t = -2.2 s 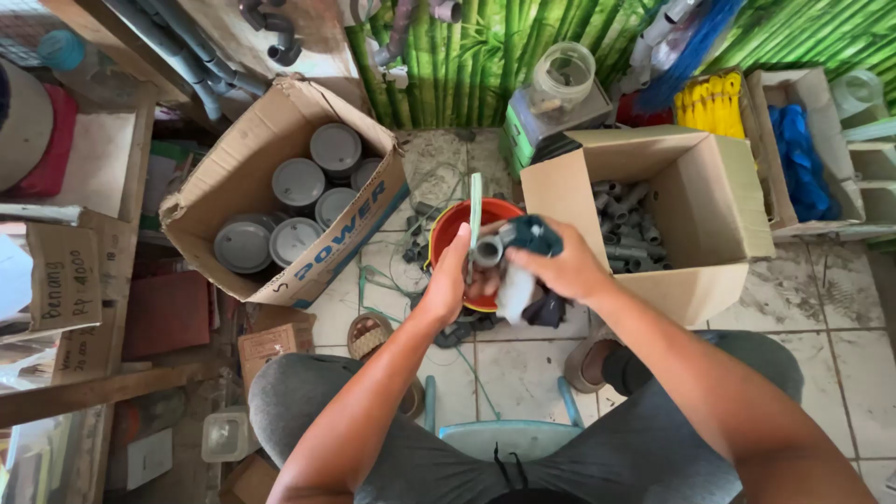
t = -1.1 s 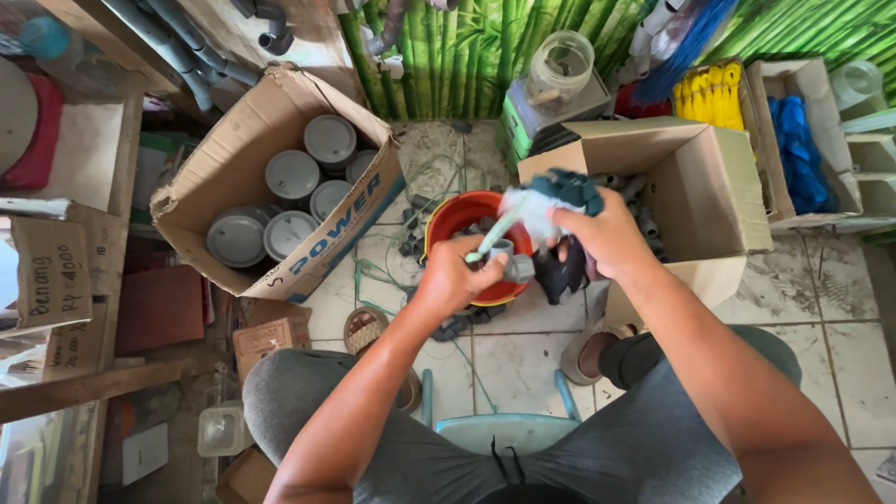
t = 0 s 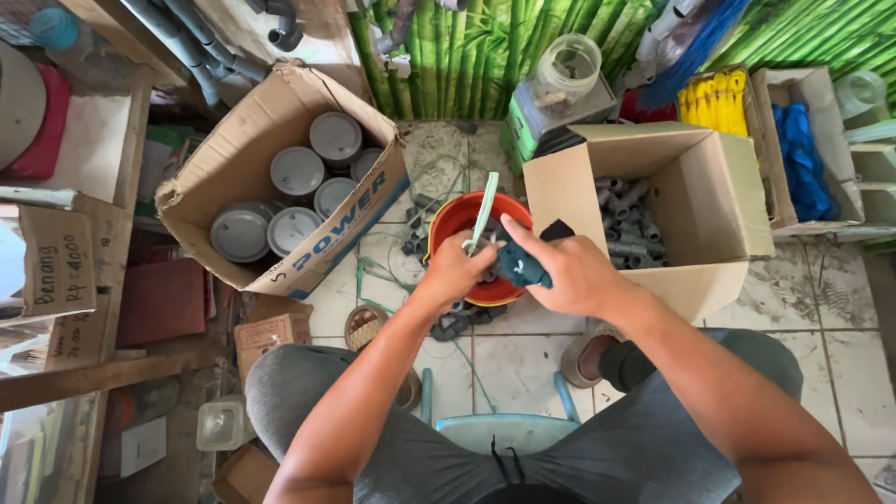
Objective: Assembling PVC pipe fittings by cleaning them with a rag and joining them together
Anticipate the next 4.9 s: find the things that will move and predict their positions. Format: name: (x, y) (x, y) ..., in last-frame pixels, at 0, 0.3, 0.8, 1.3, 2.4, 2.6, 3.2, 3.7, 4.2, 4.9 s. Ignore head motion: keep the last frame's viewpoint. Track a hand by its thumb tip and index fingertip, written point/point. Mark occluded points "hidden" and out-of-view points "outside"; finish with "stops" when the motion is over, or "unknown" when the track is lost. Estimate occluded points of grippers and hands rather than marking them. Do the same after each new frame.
dark teal and white rag bundle: (524, 260) (505, 247) (515, 232) (539, 253) (547, 271) (535, 254) (580, 223) (507, 241) (539, 234) (532, 263)
pale green toothbrush: (483, 216) (420, 204) (429, 203) (445, 204) (494, 246) (473, 208) (437, 200) (449, 204) (450, 208) (482, 219)
gray PVC elbow fitting: (489, 252) (464, 221) (471, 216) (493, 228) (509, 245) (482, 266) (476, 246) (476, 245) (484, 244) (486, 260)
left hand: (501, 246)/(496, 250) (447, 203)/(449, 228) (445, 207)/(452, 229) (491, 228)/(484, 218) (513, 252)/(510, 219) (492, 235)/(497, 225) (463, 217)/(494, 220) (467, 213)/(481, 225) (466, 220)/(478, 225) (489, 228)/(509, 246)
right hand: (530, 277)/(503, 223) (521, 272)/(494, 255) (536, 252)/(522, 205) (517, 254)/(532, 249) (531, 234)/(541, 259) (522, 274)/(509, 227) (557, 204)/(576, 194) (532, 279)/(508, 207) (548, 206)/(550, 191) (495, 249)/(496, 219)

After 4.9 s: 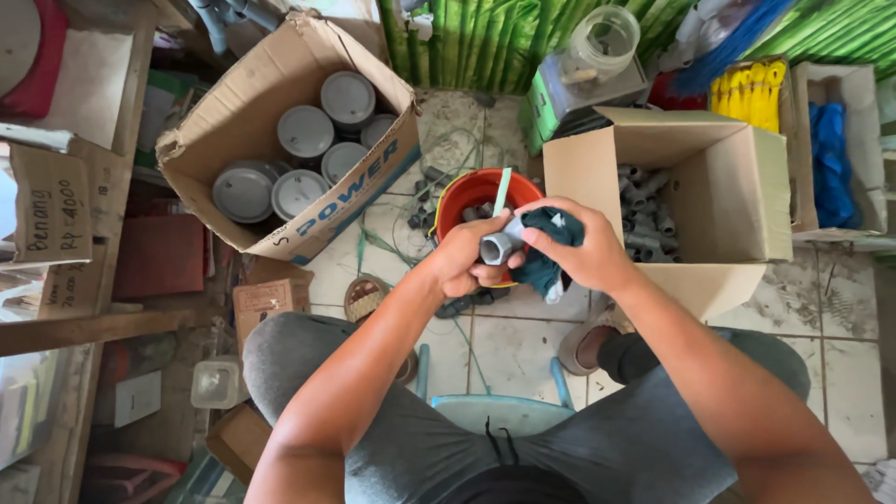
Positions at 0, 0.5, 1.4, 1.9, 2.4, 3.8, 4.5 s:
dark teal and white rag bundle: (550, 249) (626, 201) (606, 211) (600, 210) (597, 221) (590, 218) (591, 216)
pale green toothbrush: (500, 199) (518, 183) (529, 212) (530, 211) (521, 225) stops
gray PVC elbow fitting: (501, 242) (579, 169) (561, 187) (560, 188) (547, 202) stops
left hand: (506, 209)/(525, 229) (505, 210)/(521, 214) (510, 220)/(522, 222) (516, 225)/(514, 187) (512, 218)/(530, 201) (517, 222)/(526, 227) (518, 218)/(514, 236)
right hand: (513, 231)/(516, 200) (600, 180)/(619, 151) (580, 197)/(587, 168) (574, 198)/(583, 170) (568, 216)/(576, 186) (561, 211)/(574, 181) (563, 205)/(574, 178)

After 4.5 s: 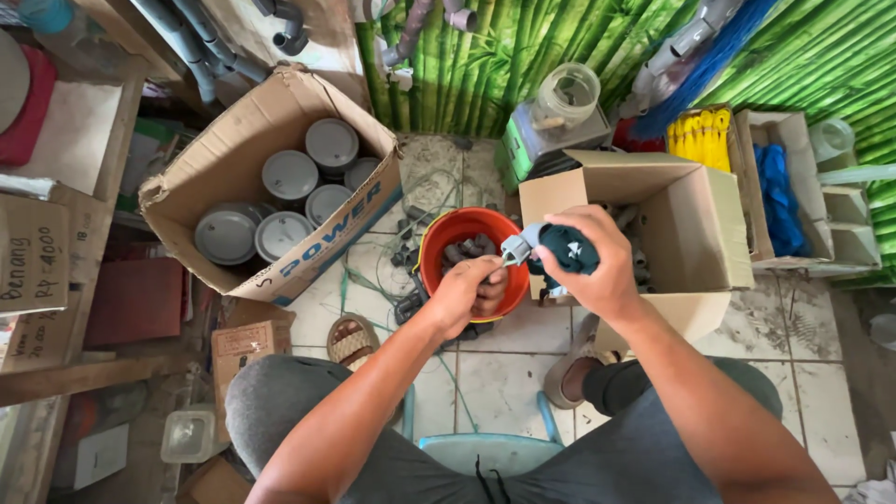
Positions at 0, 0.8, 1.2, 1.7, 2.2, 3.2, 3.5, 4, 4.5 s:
dark teal and white rag bundle: (566, 253) (555, 267) (548, 263) (530, 271) (524, 273) (519, 282) (519, 288) (526, 295) (562, 321)
pale green toothbrush: (504, 262) (479, 268) (482, 271) hidden hidden hidden hidden hidden (522, 320)
gray PVC elbow fitting: (522, 244) (494, 240) (499, 245) (495, 259) (490, 258) (488, 263) (494, 267) (486, 280) hidden
left hand: (498, 256)/(495, 273) (468, 226)/(482, 271) (478, 235)/(501, 263) (482, 239)/(489, 281) (477, 232)/(483, 278) (479, 238)/(480, 277) (495, 254)/(496, 259) (494, 294)/(499, 263) (467, 349)/(477, 324)
right hand: (540, 244)/(549, 219) (551, 236)/(545, 214) (535, 264)/(517, 246) (523, 269)/(519, 268) (513, 272)/(507, 268) (511, 276)/(505, 271) (514, 277)/(516, 277) (520, 284)/(517, 290) (535, 305)/(537, 305)

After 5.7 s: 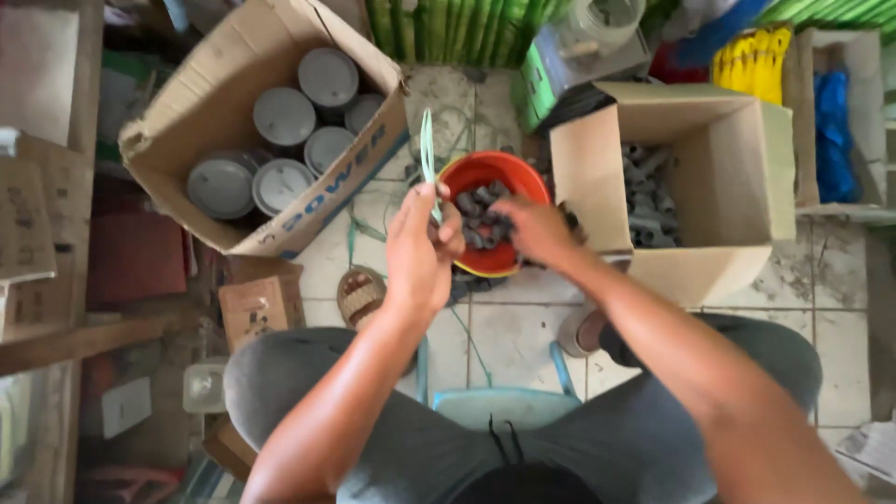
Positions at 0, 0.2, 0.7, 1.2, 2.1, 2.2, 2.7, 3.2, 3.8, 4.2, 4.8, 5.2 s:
dark teal and white rag bundle: (564, 224) (482, 234) (507, 223) (491, 226) (556, 201) (546, 215) (529, 210) (537, 247) (542, 271) (530, 264) (548, 246) (562, 233)
pale green toothbrush: (430, 171) (419, 168) (363, 212) (378, 187) (486, 199) (474, 196) (472, 201) (526, 228) (508, 223) (480, 199) (462, 190) (500, 205)
gray PVC elbow fitting: hidden hidden hidden (474, 178) hidden hidden hidden hidden (505, 217) (527, 233) (511, 204) (524, 237)
left hand: (426, 188)/(444, 191) (417, 182)/(437, 193) (406, 174)/(416, 224) (393, 158)/(442, 176) (519, 203)/(523, 233) (508, 193)/(513, 224) (510, 193)/(525, 235) (520, 248)/(524, 216) (525, 232)/(519, 241) (504, 208)/(498, 237) (499, 188)/(480, 194) (519, 206)/(503, 214)
right hand: (513, 230)/(493, 209) (482, 238)/(468, 216) (462, 210)/(469, 209) (490, 196)/(478, 182) (650, 165)/(602, 144) (597, 197)/(561, 162) (544, 223)/(561, 158) (542, 209)/(548, 208) (545, 210)/(546, 213) (521, 245)/(519, 205) (580, 184)/(577, 171) (563, 230)/(527, 213)

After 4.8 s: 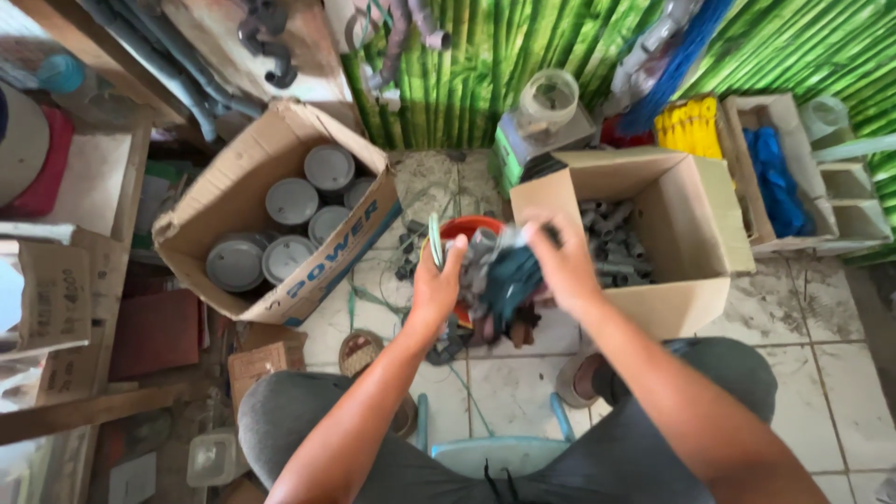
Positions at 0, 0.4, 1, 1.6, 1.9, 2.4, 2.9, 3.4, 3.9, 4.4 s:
dark teal and white rag bundle: (510, 283) (516, 269) (546, 241) (523, 266) (520, 258) (520, 262) (530, 296) (531, 261) (514, 289) (498, 299)
pale green toothbrush: (437, 244) (469, 253) (448, 246) (457, 253) (462, 256) (457, 258) (476, 270) (441, 249) (441, 251) (470, 266)
gray PVC elbow fitting: (480, 252) (492, 279) (494, 249) (504, 254) (503, 275) (486, 270) (493, 264) (480, 263) (474, 269) (480, 287)
left hand: (466, 239)/(454, 247) (484, 252)/(474, 261) (484, 250)/(478, 233) (509, 275)/(489, 246) (500, 267)/(497, 264) (483, 260)/(488, 268) (491, 270)/(488, 251) (474, 252)/(480, 262) (472, 252)/(477, 263) (480, 273)/(479, 284)
right hand: (528, 228)/(526, 218) (518, 267)/(485, 254) (557, 231)/(544, 202) (512, 246)/(513, 217) (514, 245)/(509, 225) (513, 273)/(507, 213) (520, 270)/(508, 230) (532, 266)/(517, 228) (509, 264)/(512, 247) (513, 300)/(496, 299)

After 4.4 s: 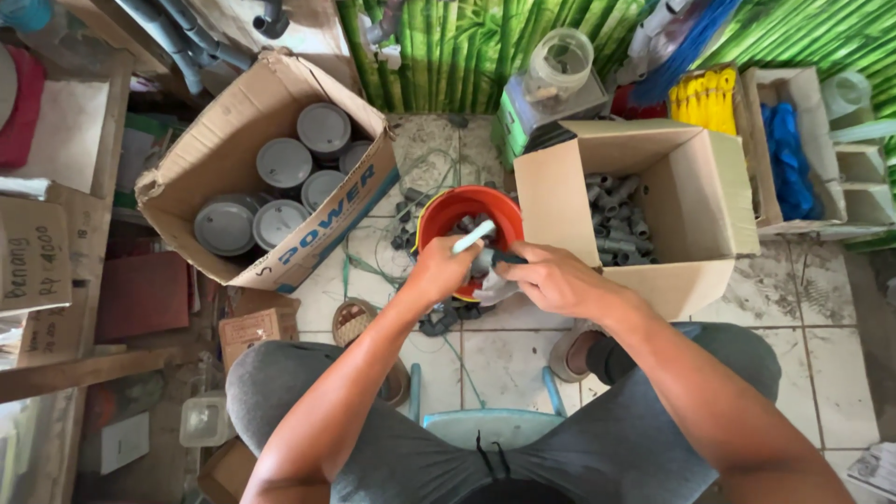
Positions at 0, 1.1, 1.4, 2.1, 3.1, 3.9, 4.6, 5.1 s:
dark teal and white rag bundle: (500, 274) (525, 295) (507, 242) (512, 285) (542, 307) (534, 259) stops
pale green toothbrush: (472, 238) (491, 284) (437, 221) (457, 237) (482, 255) (436, 215) (470, 231) (459, 225)
gray PVC elbow fitting: (482, 260) (486, 257) (469, 234) (483, 227) (496, 259) (475, 226) (489, 242) (499, 238)
left hand: (482, 246)/(481, 258) (488, 257)/(492, 233) (456, 214)/(481, 250) (487, 243)/(480, 234) (499, 268)/(494, 242) (463, 216)/(469, 219) (501, 246)/(491, 259) (493, 238)/(497, 235)
right hand: (516, 276)/(498, 274) (509, 247)/(522, 259) (515, 255)/(506, 256) (510, 267)/(501, 259) (522, 250)/(526, 258) (531, 215)/(530, 210) (525, 242)/(530, 236) (538, 212)/(539, 236)

